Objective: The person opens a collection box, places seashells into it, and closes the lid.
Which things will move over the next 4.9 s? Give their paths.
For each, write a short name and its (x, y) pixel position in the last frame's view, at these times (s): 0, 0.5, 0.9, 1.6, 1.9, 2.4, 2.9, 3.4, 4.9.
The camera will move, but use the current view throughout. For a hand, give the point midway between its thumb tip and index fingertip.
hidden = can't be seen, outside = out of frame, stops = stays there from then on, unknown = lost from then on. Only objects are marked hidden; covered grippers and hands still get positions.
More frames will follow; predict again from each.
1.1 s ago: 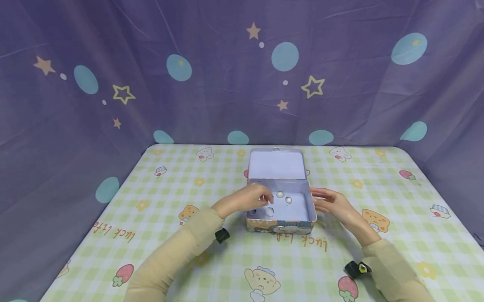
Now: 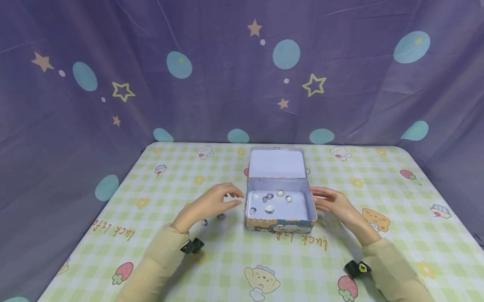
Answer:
small purple-gray seashell: (204, 222) (204, 222) (204, 222) (204, 222) (205, 222) (205, 222) (205, 223) (205, 222) (219, 202)
left hand: (237, 200) (225, 206) (215, 212) (204, 219) (201, 220) (201, 221) (202, 222) (201, 223) (214, 201)

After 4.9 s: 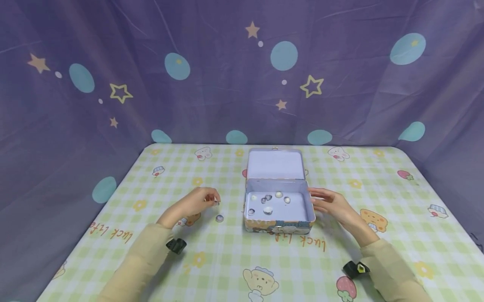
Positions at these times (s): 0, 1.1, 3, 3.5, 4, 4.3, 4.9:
small purple-gray seashell: (217, 203) (241, 188) (283, 196) (283, 200) (301, 217) stops
left hand: (212, 202) (236, 189) (278, 197) (280, 200) (278, 201) (272, 200) (256, 200)

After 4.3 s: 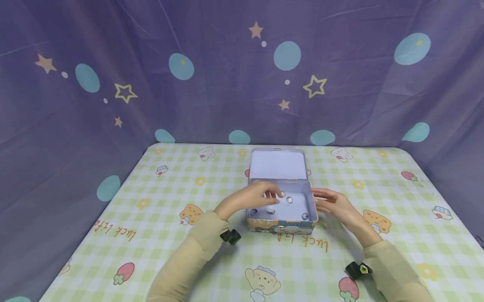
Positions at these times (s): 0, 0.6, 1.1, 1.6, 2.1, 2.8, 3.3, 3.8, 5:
small purple-gray seashell: (222, 218) (222, 218) (222, 218) (222, 218) (222, 218) (222, 217) (222, 218) (222, 218) (243, 190)
left hand: (275, 200) (258, 199) (245, 201) (232, 204) (222, 211) (219, 216) (218, 219) (218, 218) (240, 192)

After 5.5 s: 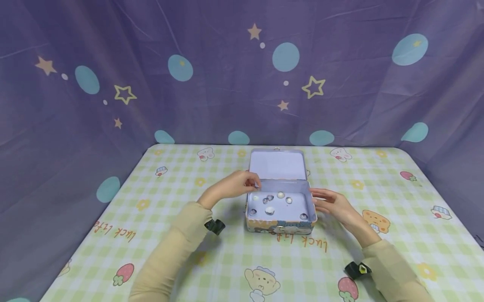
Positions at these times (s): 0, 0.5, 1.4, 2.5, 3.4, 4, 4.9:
small purple-gray seashell: (256, 186) (272, 190) (286, 200) (290, 215) stops
left hand: (254, 189) (268, 192) (282, 202) (271, 193) (248, 166) (245, 159) (243, 161)
right hand: (305, 195) (305, 195) (305, 195) (308, 184) (304, 164) (302, 162) (301, 160)

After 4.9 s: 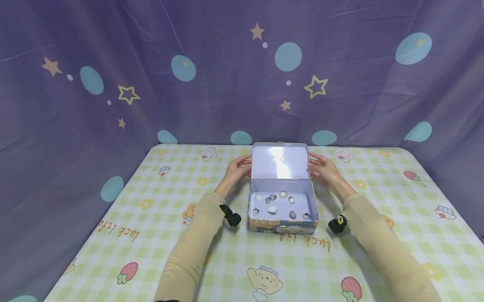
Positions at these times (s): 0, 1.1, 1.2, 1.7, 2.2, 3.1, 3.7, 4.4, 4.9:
tin box with hinged lid: (282, 190) (283, 188) (283, 188) (284, 192) (284, 198) (283, 203) stops
left hand: (245, 161) (244, 155) (244, 156) (243, 162) (243, 172) (242, 186) (242, 194) (244, 206) (244, 210)
right hand: (304, 160) (310, 156) (311, 157) (314, 163) (318, 166) (286, 193) (280, 204) (280, 220) (280, 226)

